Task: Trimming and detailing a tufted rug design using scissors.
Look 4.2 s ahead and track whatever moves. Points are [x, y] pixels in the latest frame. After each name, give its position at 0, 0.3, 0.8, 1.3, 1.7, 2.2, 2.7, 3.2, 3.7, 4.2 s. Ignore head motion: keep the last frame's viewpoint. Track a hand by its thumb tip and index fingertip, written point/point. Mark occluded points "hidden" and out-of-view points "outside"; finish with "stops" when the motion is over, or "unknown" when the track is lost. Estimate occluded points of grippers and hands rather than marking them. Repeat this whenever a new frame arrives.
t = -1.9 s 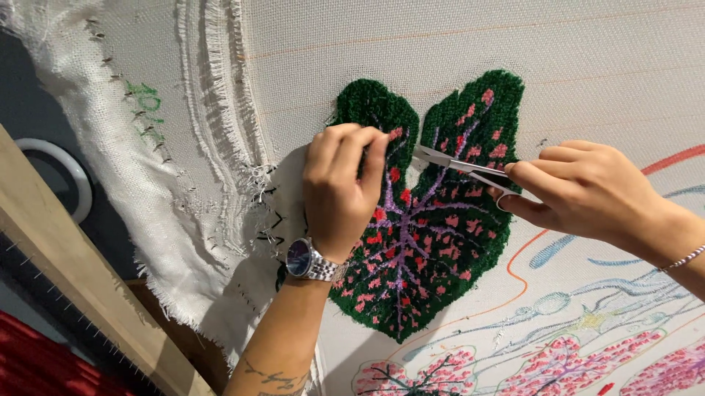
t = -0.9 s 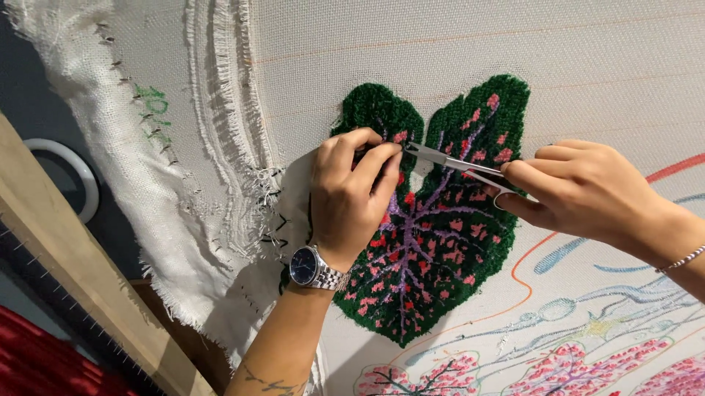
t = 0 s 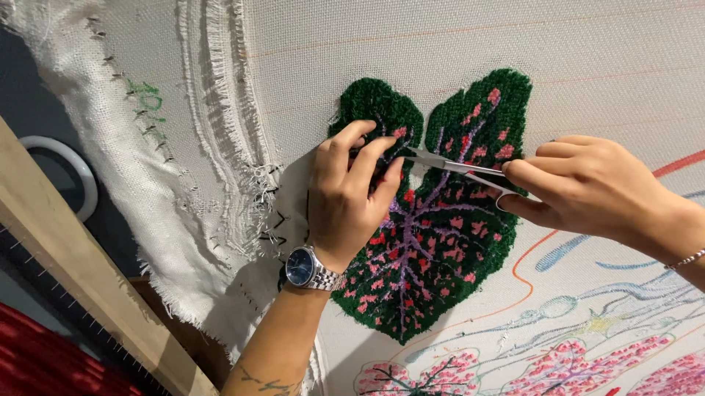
silver metal scissors: [458, 168] [452, 165] [455, 169] [446, 169] [442, 167] [438, 170] [438, 172] [444, 169] [451, 173] [451, 157]
left hand: [398, 160]/[390, 139] [392, 152]/[388, 145] [382, 157]/[380, 139] [368, 151]/[364, 144] [371, 161]/[369, 142] [368, 151]/[368, 140] [370, 162]/[371, 143] [374, 163]/[372, 142] [389, 156]/[383, 137] [398, 147]/[397, 127]
right hand: [500, 197]/[523, 178] [495, 196]/[514, 175] [497, 204]/[512, 182] [487, 202]/[507, 181] [483, 199]/[496, 183] [476, 205]/[497, 185] [477, 203]/[494, 182] [480, 206]/[502, 186] [490, 203]/[514, 188] [495, 194]/[514, 177]

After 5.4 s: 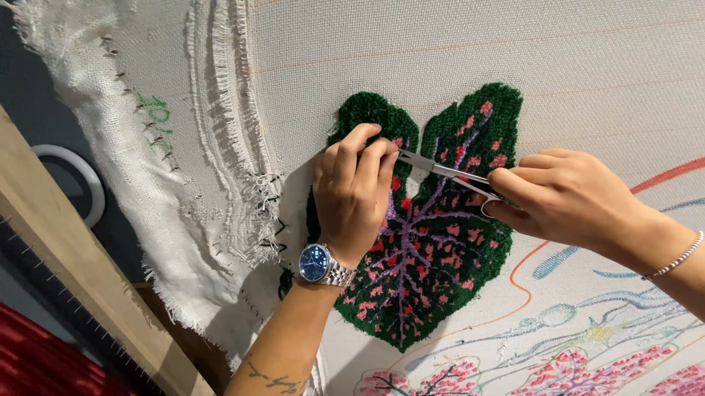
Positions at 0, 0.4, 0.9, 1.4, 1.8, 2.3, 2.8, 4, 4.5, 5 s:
silver metal scissors: [447, 172] [458, 167] [441, 158] [454, 159] [448, 147] [445, 136] [505, 103] [442, 119] [450, 123] [441, 117]
left hand: [393, 151]/[389, 146] [397, 151]/[386, 132] [392, 142]/[384, 136] [394, 139]/[392, 123] [394, 125]/[387, 116] [405, 138]/[379, 123] [386, 103]/[370, 97] [394, 99]/[386, 98] [387, 103]/[382, 89] [381, 109]/[366, 89]
right hand: [490, 208]/[510, 192] [490, 204]/[515, 184] [484, 193]/[505, 175] [495, 190]/[518, 173] [489, 178]/[511, 163] [486, 173]/[514, 159] [525, 141]/[555, 121] [477, 157]/[505, 141] [484, 159]/[512, 144] [480, 156]/[502, 142]

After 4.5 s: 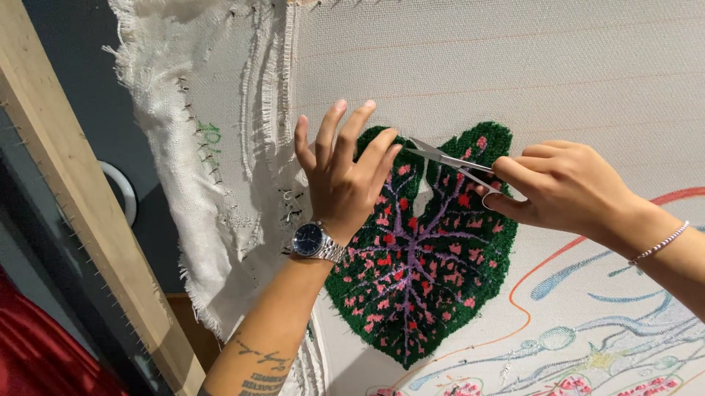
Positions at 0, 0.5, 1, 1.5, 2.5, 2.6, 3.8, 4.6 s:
silver metal scissors: [453, 163] [445, 157] [461, 165] [457, 166] [438, 156] [443, 160] [458, 157] [450, 164]
left hand: [396, 146]/[391, 134] [390, 150]/[378, 135] [398, 147]/[390, 147] [396, 150]/[389, 150] [392, 148]/[384, 150] [390, 156]/[378, 161] [401, 158]/[392, 151] [386, 162]/[380, 146]
right hand: [485, 194]/[510, 182] [482, 192]/[500, 180] [492, 196]/[519, 178] [496, 196]/[513, 182] [498, 180]/[491, 163] [496, 186]/[498, 167] [508, 182]/[525, 162] [503, 183]/[516, 167]

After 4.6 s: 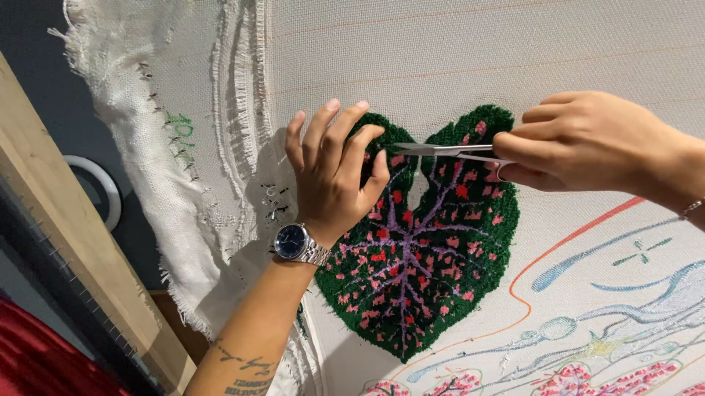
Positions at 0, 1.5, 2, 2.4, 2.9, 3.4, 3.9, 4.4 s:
silver metal scissors: [449, 151] [446, 139] [444, 141] [447, 141] [444, 141] [437, 143] [447, 142] [436, 135]
left hand: [382, 149]/[376, 132] [372, 146]/[375, 129] [372, 147]/[374, 128] [364, 149]/[376, 126] [370, 150]/[377, 127] [382, 136]/[376, 133] [372, 141]/[374, 126] [385, 128]/[377, 131]
right hand: [505, 170]/[519, 153] [504, 162]/[503, 145] [499, 167]/[510, 141] [502, 166]/[520, 141] [504, 162]/[495, 143] [495, 167]/[502, 146] [503, 169]/[510, 140] [492, 162]/[490, 142]

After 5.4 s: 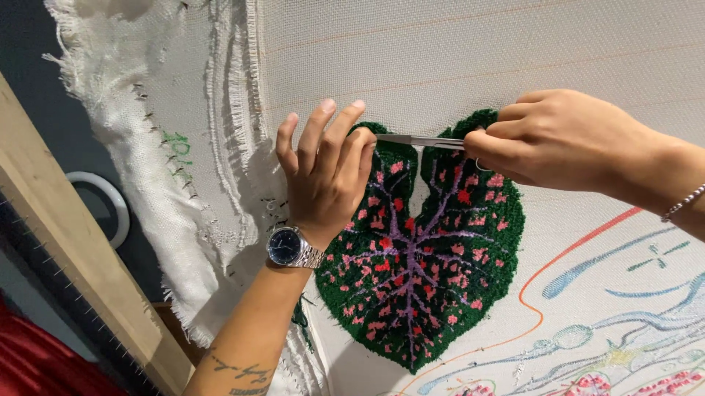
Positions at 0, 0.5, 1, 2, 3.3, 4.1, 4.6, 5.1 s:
silver metal scissors: [428, 142] [437, 150] [435, 158] [443, 190] [431, 180] [434, 179] [435, 181] [421, 175]
left hand: [372, 138]/[365, 141] [373, 147]/[366, 145] [362, 163]/[352, 154] [367, 190]/[359, 184] [376, 166]/[370, 168] [376, 165]/[369, 168] [368, 176]/[357, 165] [369, 160]/[360, 164]
right hand: [489, 165]/[485, 147] [494, 174]/[503, 148] [493, 181]/[502, 155] [500, 213]/[516, 194] [477, 207]/[486, 187] [480, 211]/[488, 185] [480, 211]/[487, 188] [467, 207]/[474, 189]

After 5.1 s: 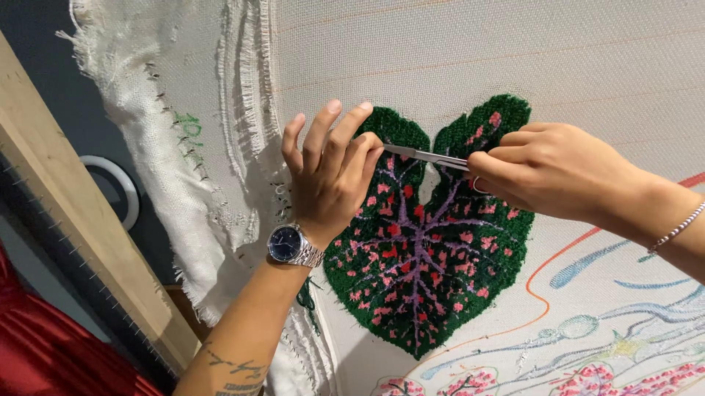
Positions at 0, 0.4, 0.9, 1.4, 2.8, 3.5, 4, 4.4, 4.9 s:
silver metal scissors: [432, 157] [444, 154] [432, 146] [433, 173] [416, 160] [411, 157] [417, 159] [409, 159] [420, 155]
left hand: [379, 142]/[370, 147] [380, 141]/[376, 134] [376, 137]/[367, 140] [367, 164]/[364, 156] [359, 145]/[353, 142] [348, 146]/[350, 117] [360, 147]/[357, 136] [353, 142]/[350, 137] [358, 149]/[346, 128]
right hand: [478, 190]/[485, 171] [487, 187]/[507, 166] [480, 180]/[490, 163] [479, 202]/[486, 178] [460, 188]/[474, 172] [456, 192]/[464, 176] [457, 190]/[470, 170] [450, 191]/[465, 172] [461, 190]/[476, 168]

